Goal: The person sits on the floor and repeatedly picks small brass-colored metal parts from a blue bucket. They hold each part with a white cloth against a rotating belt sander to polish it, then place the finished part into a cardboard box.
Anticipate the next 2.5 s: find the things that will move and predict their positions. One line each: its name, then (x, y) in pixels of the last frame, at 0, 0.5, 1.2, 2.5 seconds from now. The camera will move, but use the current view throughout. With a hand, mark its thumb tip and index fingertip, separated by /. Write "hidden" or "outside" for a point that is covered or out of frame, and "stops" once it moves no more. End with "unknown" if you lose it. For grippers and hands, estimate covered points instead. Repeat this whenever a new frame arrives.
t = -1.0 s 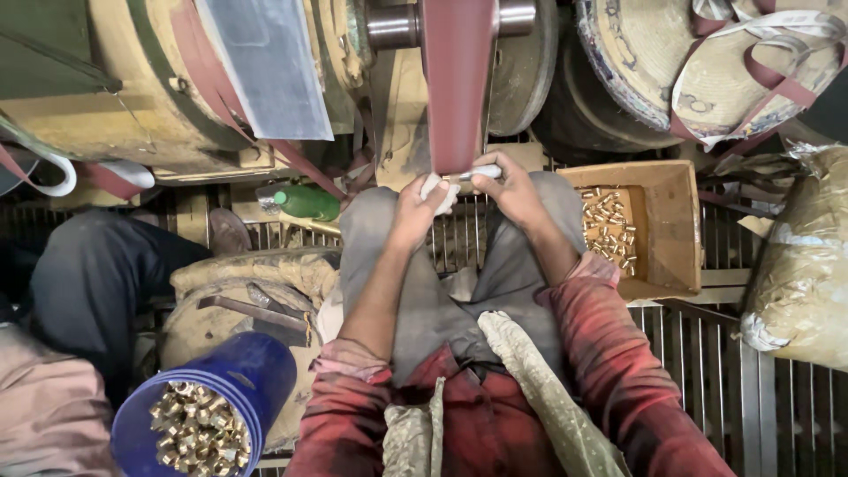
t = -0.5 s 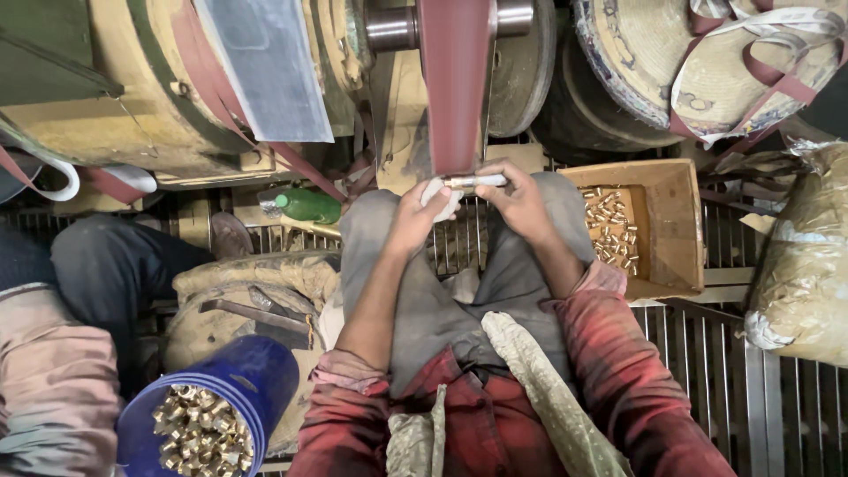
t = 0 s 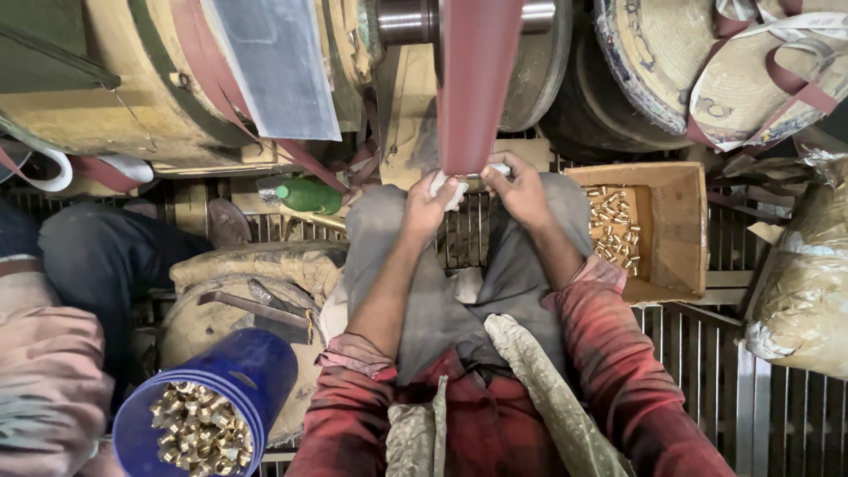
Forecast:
white cloth: (448, 191) (449, 189) (389, 252) (362, 291)
white-wrapped metal holder rod: (496, 170) (484, 173) hidden (426, 282)
small brass part: (465, 176) (467, 177) (589, 193) hidden
left hand: (459, 172)/(464, 168) (460, 171)/(465, 166) (402, 257)/(399, 233) (352, 276)/(361, 261)
right hand: (477, 163)/(477, 160) (484, 149)/(479, 167) (569, 216)/(573, 193) (427, 295)/(418, 269)

